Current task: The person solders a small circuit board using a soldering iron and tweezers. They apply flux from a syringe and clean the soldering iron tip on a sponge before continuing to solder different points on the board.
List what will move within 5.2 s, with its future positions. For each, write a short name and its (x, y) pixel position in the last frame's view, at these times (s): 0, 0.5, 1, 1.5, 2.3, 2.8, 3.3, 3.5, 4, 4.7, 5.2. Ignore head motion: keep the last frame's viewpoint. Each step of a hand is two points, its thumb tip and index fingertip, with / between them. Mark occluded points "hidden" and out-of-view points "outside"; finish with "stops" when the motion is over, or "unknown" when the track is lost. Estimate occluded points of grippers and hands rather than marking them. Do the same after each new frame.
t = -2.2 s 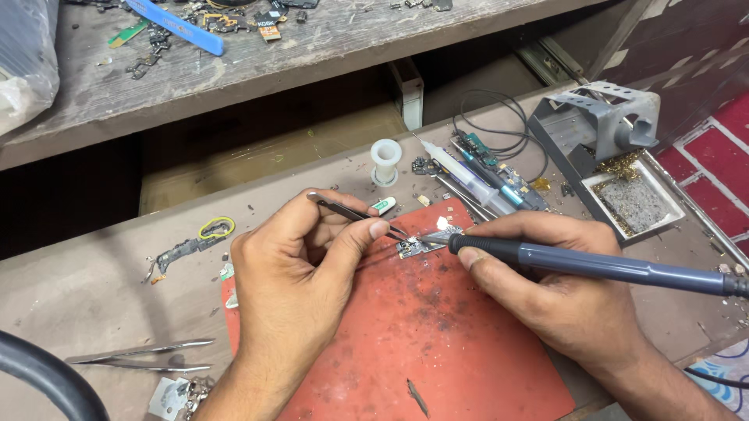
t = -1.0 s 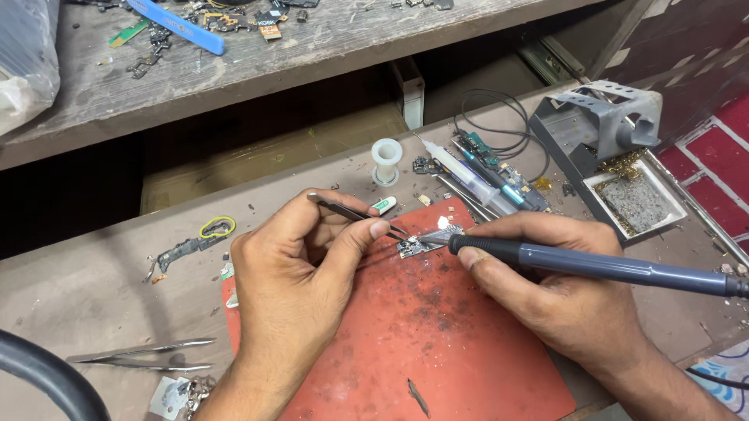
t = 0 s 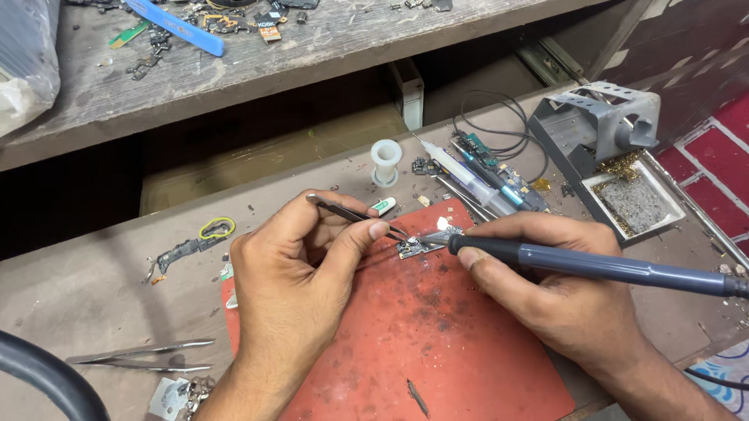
blue-grey soldering iron: (573, 262) (575, 263) (575, 264) (580, 264) (603, 260) (604, 260) (629, 259) (632, 259) (615, 263) (610, 263) (589, 271)
dark straight metal tweezers: (355, 216) (354, 216) (355, 217) (353, 216) (372, 222) (372, 222) (358, 205) (353, 209) (346, 209) (340, 197) (357, 205)
left hand: (373, 220)/(366, 218) (372, 221)/(362, 216) (372, 219)/(365, 217) (372, 219)/(362, 215) (390, 229)/(373, 222) (388, 226)/(380, 218) (378, 208)/(365, 206) (358, 201)/(355, 199) (353, 205)/(338, 199) (361, 195)/(360, 178) (374, 207)/(372, 187)
right hand: (474, 259)/(471, 237) (476, 261)/(471, 240) (473, 260)/(471, 242) (479, 258)/(474, 239) (498, 243)/(494, 223) (497, 240)/(493, 222) (522, 222)/(522, 200) (524, 222)/(522, 198) (509, 238)/(507, 214) (508, 239)/(506, 213) (486, 257)/(482, 235)

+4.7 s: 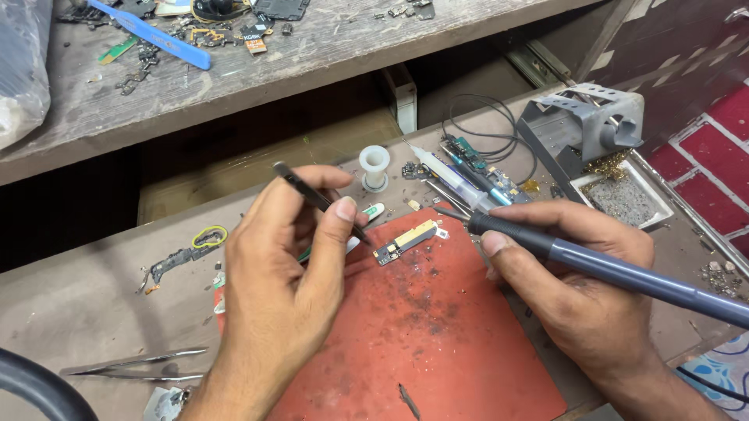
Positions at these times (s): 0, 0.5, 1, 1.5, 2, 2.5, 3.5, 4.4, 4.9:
blue-grey soldering iron: (598, 264) (578, 274) (580, 273) (580, 275) (560, 278) (553, 277) stops
dark straight metal tweezers: (326, 206) (343, 214) (342, 207) (351, 210) (342, 208) stops
left hand: (347, 204)/(346, 187) (361, 215)/(358, 195) (360, 209)/(358, 203) (370, 210)/(367, 202) (364, 209)/(359, 205) (364, 207)/(362, 203) (358, 211)/(354, 207) stops
right hand: (496, 242)/(494, 217) (475, 262)/(471, 239) (477, 263)/(473, 234) (478, 262)/(476, 234) (462, 272)/(459, 249) stops

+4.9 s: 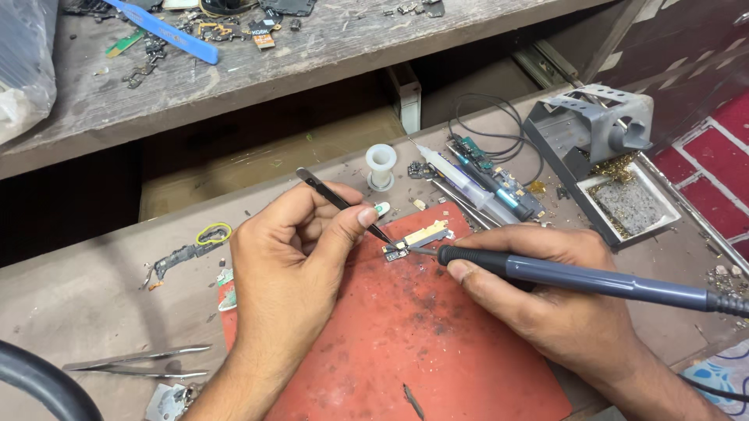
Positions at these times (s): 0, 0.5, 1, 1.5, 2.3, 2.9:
blue-grey soldering iron: (558, 275) (557, 278) (559, 276) (613, 256) outside outside
dark straight metal tweezers: (345, 207) (343, 207) (343, 207) (358, 186) (639, 87) (636, 85)
left hand: (362, 210)/(358, 207) (361, 208)/(357, 203) (361, 211)/(357, 206) (378, 189)/(378, 184) (643, 107)/(652, 76) (635, 103)/(645, 84)
right hand: (465, 272)/(462, 249) (461, 276)/(458, 248) (461, 272)/(459, 248) (503, 233)/(495, 212) (730, 166)/(719, 162) (679, 157)/(681, 144)

